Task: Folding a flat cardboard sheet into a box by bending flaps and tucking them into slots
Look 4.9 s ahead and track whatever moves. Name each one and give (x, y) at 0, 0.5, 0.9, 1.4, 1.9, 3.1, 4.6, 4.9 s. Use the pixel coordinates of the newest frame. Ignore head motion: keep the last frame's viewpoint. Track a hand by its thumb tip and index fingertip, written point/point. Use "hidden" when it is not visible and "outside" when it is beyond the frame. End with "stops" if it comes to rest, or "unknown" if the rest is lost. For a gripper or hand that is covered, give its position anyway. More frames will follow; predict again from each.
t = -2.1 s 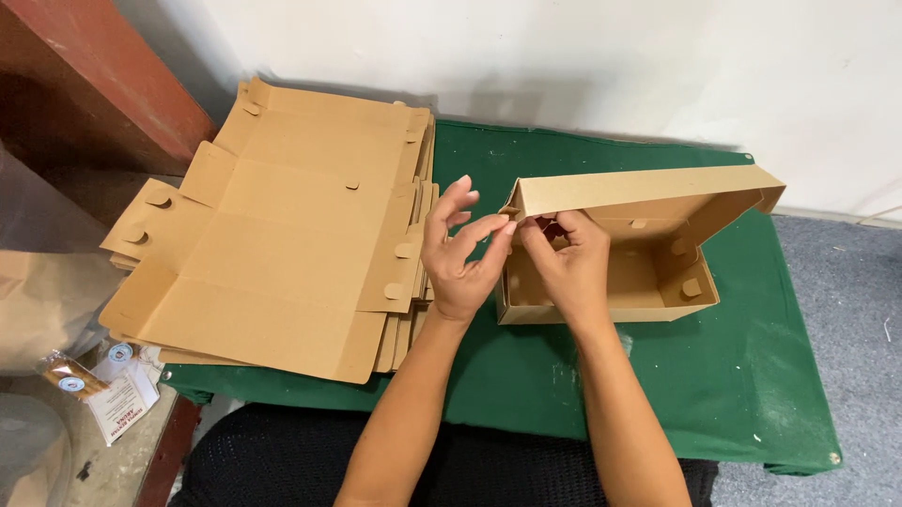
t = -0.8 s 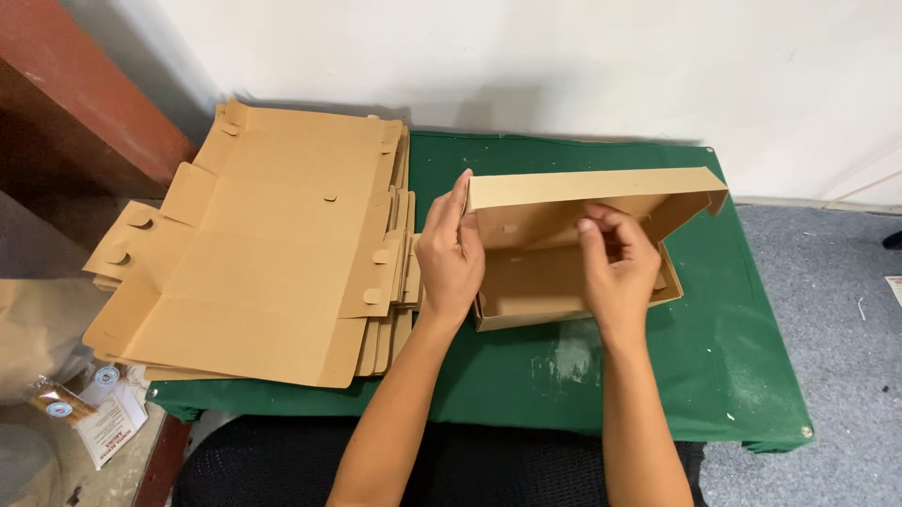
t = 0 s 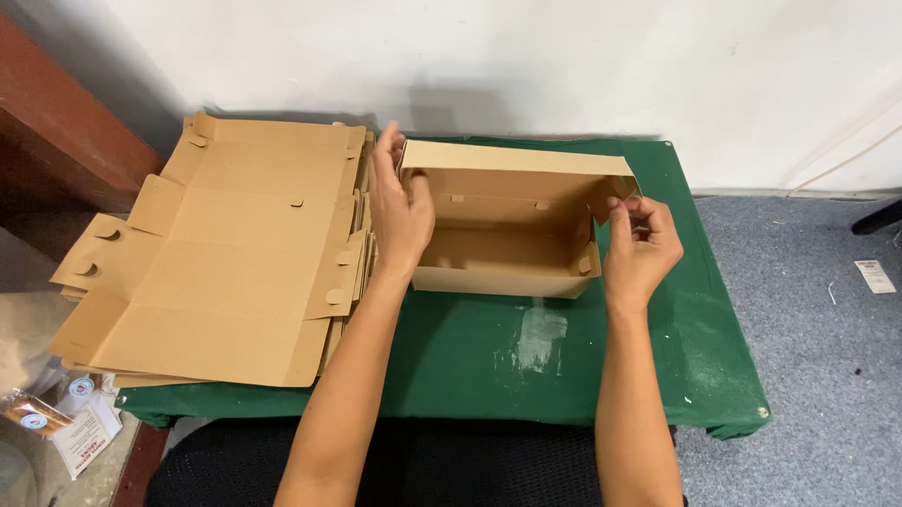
left hand: (413, 178)/(395, 128) (620, 217)/(653, 189) (618, 185)/(625, 179) (588, 209)/(605, 193) (584, 204)/(594, 194) (587, 213)/(599, 207) (399, 207)/(388, 184) (421, 204)/(415, 184)
right hand: (617, 198)/(623, 207) (622, 213)/(619, 222) (618, 206)/(614, 209) (608, 203)/(613, 195) (612, 199)/(610, 201) (603, 205)/(604, 210) (589, 215)/(609, 193) (599, 218)/(605, 201)

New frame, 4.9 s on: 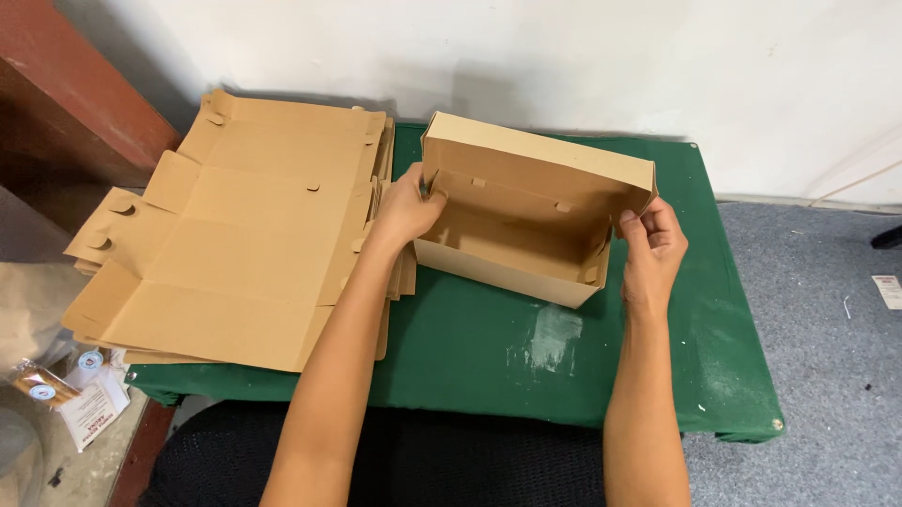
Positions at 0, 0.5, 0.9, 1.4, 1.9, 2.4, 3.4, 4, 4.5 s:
brown cardboard box with hinged lid: (524, 214) (532, 216) (540, 212) (538, 218) (537, 238) stops
left hand: (442, 189)/(437, 169) (439, 208)/(429, 176) (459, 195)/(446, 176) (428, 195)/(447, 175) (428, 218)/(451, 181) (454, 203)/(447, 181) (452, 217)/(423, 198) (438, 201)/(429, 195) (438, 230)/(431, 205)
right hand: (624, 213)/(632, 196) (607, 226)/(624, 218) (630, 211)/(631, 203) (629, 214)/(624, 221) (622, 225)/(622, 219) (643, 216)/(633, 203) (630, 212)/(622, 194) (667, 212)/(639, 194) (627, 230)/(623, 205)

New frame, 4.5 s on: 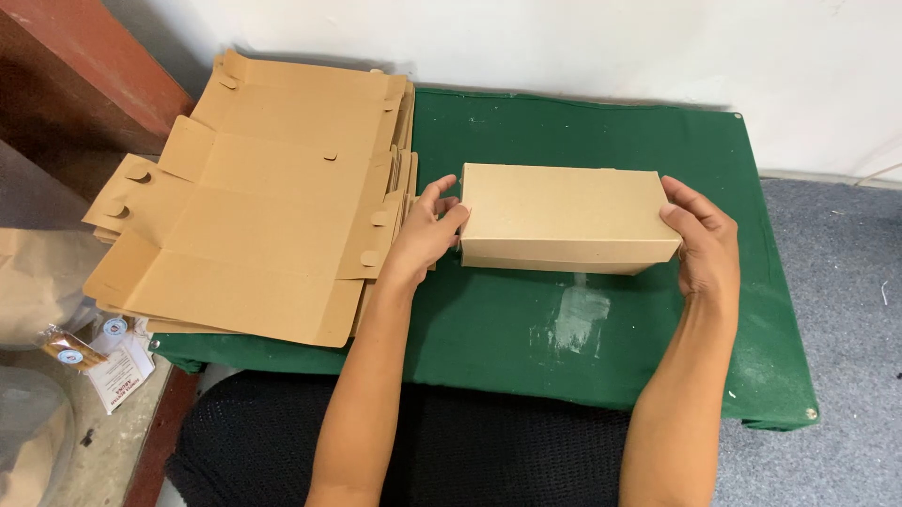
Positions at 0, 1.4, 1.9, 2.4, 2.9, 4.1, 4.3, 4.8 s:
left hand: (462, 206)/(455, 179) (473, 193)/(453, 180) (471, 190)/(458, 182) (480, 193)/(465, 185) (488, 204)/(461, 191) (518, 229)/(496, 180) (512, 226)/(481, 163) (499, 221)/(472, 172)
right hand: (667, 210)/(663, 182) (691, 223)/(683, 203) (654, 260)/(680, 203) (669, 243)/(685, 216) (668, 251)/(674, 231) (660, 244)/(668, 214) (658, 244)/(666, 213) (652, 207)/(658, 184)

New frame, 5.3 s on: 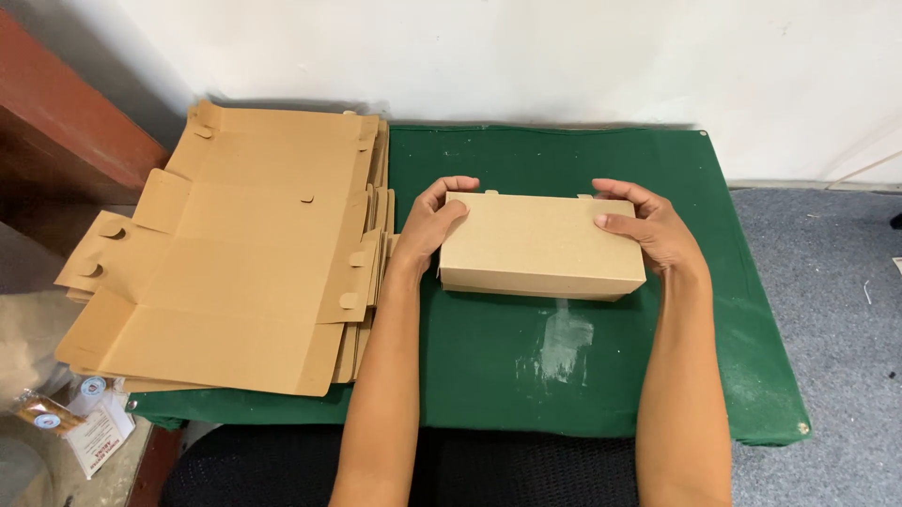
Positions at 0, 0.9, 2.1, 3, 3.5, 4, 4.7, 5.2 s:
brown cardboard box with hinged lid: (541, 245) (543, 254) (536, 254) (537, 251) (539, 253) (541, 251) (564, 234) (650, 178)
left hand: (463, 211)/(474, 183) (473, 217)/(488, 206) (464, 243)/(439, 207) (499, 291)/(471, 222) (491, 283)/(468, 220) (462, 250)/(445, 220) (493, 271)/(464, 228) (582, 212)/(585, 175)
right hand: (598, 224)/(600, 186) (590, 228)/(589, 207) (599, 224)/(624, 198) (572, 293)/(596, 226) (581, 286)/(604, 222) (610, 252)/(607, 228) (670, 242)/(675, 248) (675, 208)/(722, 196)

